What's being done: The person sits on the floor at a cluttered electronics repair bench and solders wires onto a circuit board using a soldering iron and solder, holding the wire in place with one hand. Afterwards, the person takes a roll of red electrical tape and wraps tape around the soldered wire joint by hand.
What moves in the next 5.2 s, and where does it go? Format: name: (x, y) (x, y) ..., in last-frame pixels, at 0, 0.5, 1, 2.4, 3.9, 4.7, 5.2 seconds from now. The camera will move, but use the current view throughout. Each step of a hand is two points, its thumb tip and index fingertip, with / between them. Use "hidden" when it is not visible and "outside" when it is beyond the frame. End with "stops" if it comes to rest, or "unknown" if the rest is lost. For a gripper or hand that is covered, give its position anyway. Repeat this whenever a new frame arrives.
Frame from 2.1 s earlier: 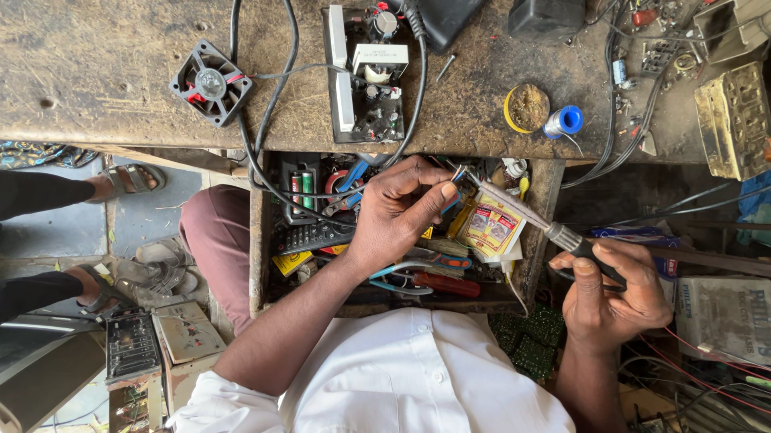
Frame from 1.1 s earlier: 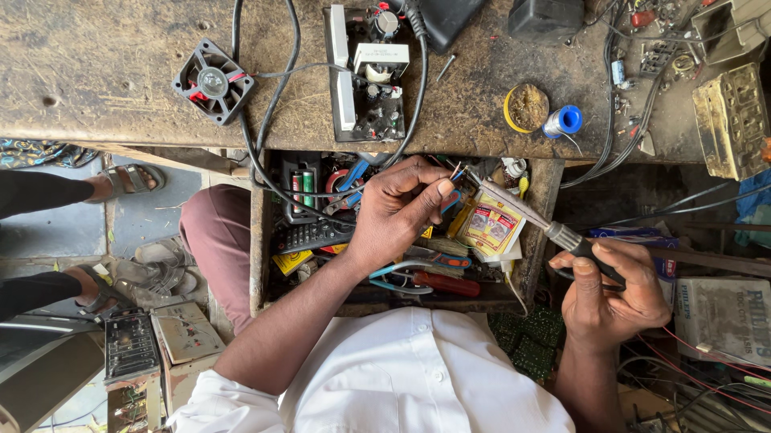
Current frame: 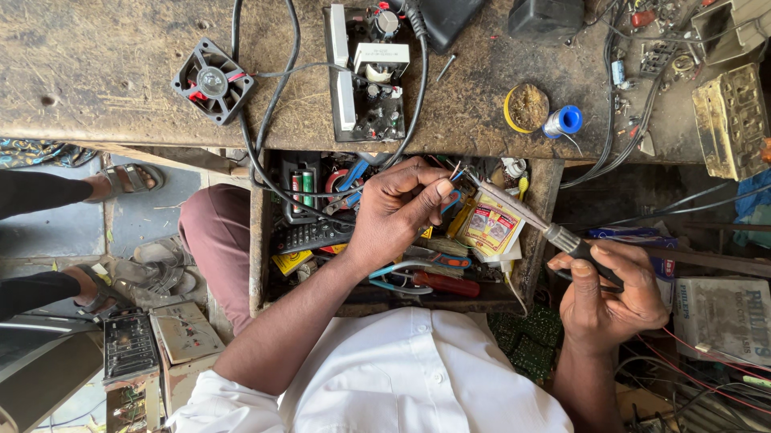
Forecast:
soldering iron with black handle: (551, 232) (548, 233) (549, 233) (558, 242) hidden (759, 226) (759, 226)
black power cord with stripped wire ends: (251, 154) (249, 155) (249, 154) (248, 162) (263, 194) (281, 248) (298, 244)
cutting pliers with blue and red handles: hidden hidden hidden (456, 254) (456, 254) (536, 405) outside
left hand: (446, 187)/(454, 189) (444, 187)/(452, 191) (444, 186)/(451, 192) (440, 190)/(452, 190) (453, 217)/(458, 214) (424, 276)/(428, 268) (460, 279)/(461, 276)

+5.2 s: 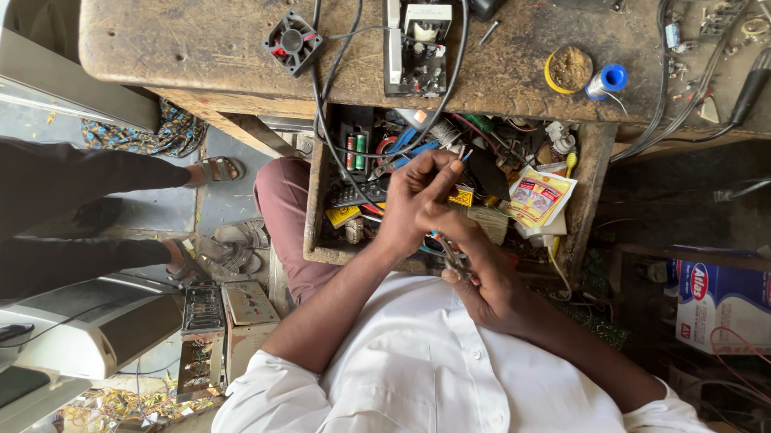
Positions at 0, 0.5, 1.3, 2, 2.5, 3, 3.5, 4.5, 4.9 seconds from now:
black power cord with stripped wire ends: (322, 120) (322, 110) (322, 108) (321, 107) (320, 108) (319, 106) (319, 105) (315, 112) (297, 98)
cutting pliers with blue and red handles: (453, 255) (504, 206) (495, 202) (490, 200) (486, 203) (502, 194) (493, 207) (486, 217) (461, 211)
left hand: (457, 166)/(460, 168) (473, 181)/(476, 170) (471, 180)/(475, 170) (466, 179)/(471, 169) (462, 178)/(465, 170) (461, 176)/(464, 169) (456, 171)/(460, 165) (445, 162)/(442, 155) (417, 150)/(423, 133)
right hand: (446, 267)/(447, 225) (492, 208)/(501, 186) (483, 205)/(496, 181) (480, 202)/(488, 186) (477, 201)/(478, 200) (491, 197)/(483, 190) (484, 202)/(500, 168) (486, 213)/(490, 163) (466, 210)/(476, 163)

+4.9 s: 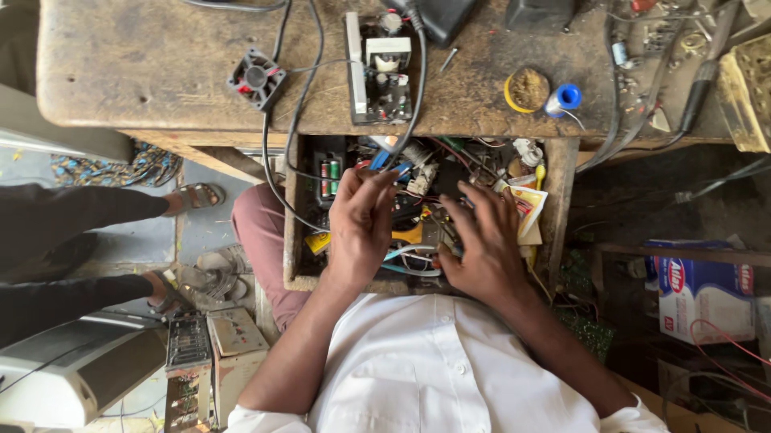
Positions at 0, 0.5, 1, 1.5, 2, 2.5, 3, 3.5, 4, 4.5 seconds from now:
black power cord with stripped wire ends: (265, 150) (241, 154) (236, 130) (230, 131) (226, 124) (226, 128) (225, 125) (225, 125) (230, 126) (238, 128)
cutting pliers with blue and red handles: (443, 235) (459, 237) stops
left hand: (389, 191)/(393, 174) (399, 190)/(399, 173) (376, 141)/(375, 151) (323, 123)/(324, 124) (319, 118)/(323, 117) (322, 123)/(325, 120) (320, 120)/(324, 120) (336, 122)/(324, 120) (358, 113)/(340, 102) (363, 112)/(351, 106)
right hand: (444, 242)/(449, 197) (439, 179)/(448, 150) (490, 85)/(521, 34) (341, 98)/(330, 70) (340, 100)/(324, 91) (341, 102)/(337, 74) (341, 93)/(333, 89) (362, 109)/(357, 92) (462, 169)/(460, 160) (478, 182)/(477, 175)

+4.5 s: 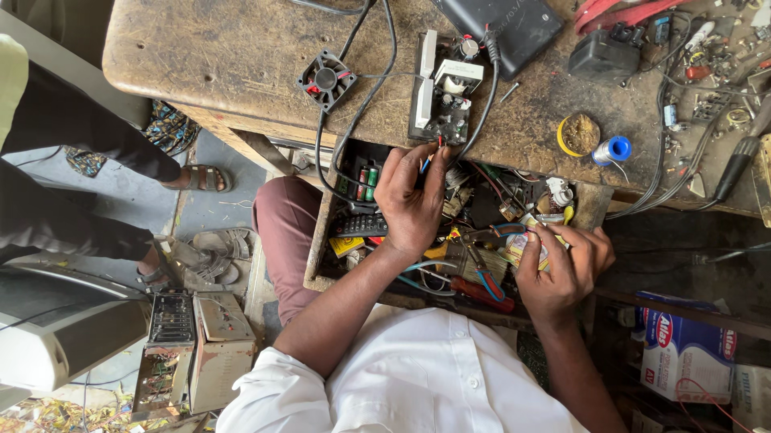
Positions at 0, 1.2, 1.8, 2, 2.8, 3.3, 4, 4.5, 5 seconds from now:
soldering iron with black handle: (749, 144) (749, 144) (749, 144) (749, 144) (749, 144) (749, 144) (747, 152) (766, 153) (742, 186)
black power cord with stripped wire ends: (318, 147) (315, 143) (318, 143) (326, 142) (330, 149) (330, 147) (323, 143) (314, 139) (312, 126)
round yellow flux tin: (578, 135) (578, 135) (579, 131) (516, 176) (475, 197) (518, 173) (543, 124) stops
left hand: (443, 152)/(433, 145) (425, 189)/(422, 181) (453, 195)/(450, 196) (469, 200)/(464, 207) (465, 204)/(462, 220) (459, 201)/(456, 208) (434, 166)/(429, 171) (428, 155)/(423, 160) (422, 143)/(417, 152)
right hand: (533, 234)/(535, 228) (561, 168)/(624, 135) (554, 146)/(607, 106) (510, 189)/(542, 147) (483, 216)/(487, 175) (504, 186)/(545, 143) (713, 174)/(760, 161) (747, 153)/(745, 158) outside/(767, 233)

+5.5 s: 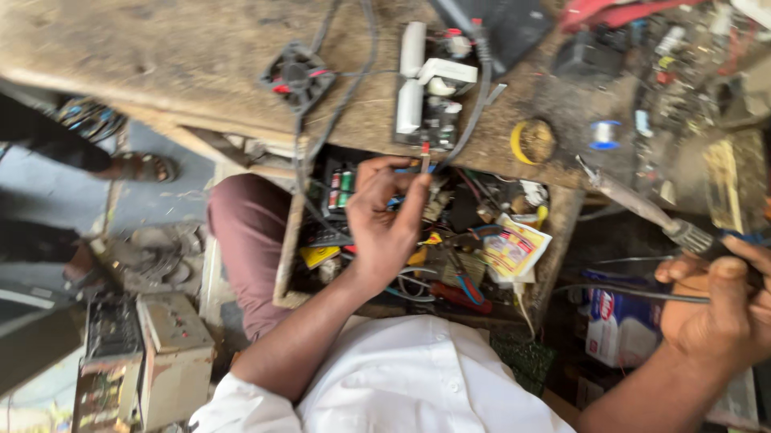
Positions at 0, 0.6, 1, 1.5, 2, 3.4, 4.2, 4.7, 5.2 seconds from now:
soldering iron with black handle: (672, 226) (552, 194) (650, 186) (674, 206) (648, 176) (499, 179) (494, 182) (493, 191) (489, 194)
black power cord with stripped wire ends: (296, 156) (284, 158) (282, 150) (292, 149) (290, 148) (283, 148) stops
left hand: (425, 177)/(418, 190) (410, 169)/(401, 184) (406, 171)/(402, 185) (415, 173)/(412, 191) (412, 169)/(409, 184) (406, 161)/(400, 173) stops
right hand: (726, 274)/(725, 265) (609, 219)/(621, 215) (701, 220)/(711, 214) (724, 235)/(721, 231) (694, 208)/(699, 204) (548, 192)/(563, 188) (544, 197)/(559, 191) (530, 217)/(552, 206) (527, 226)/(549, 213)

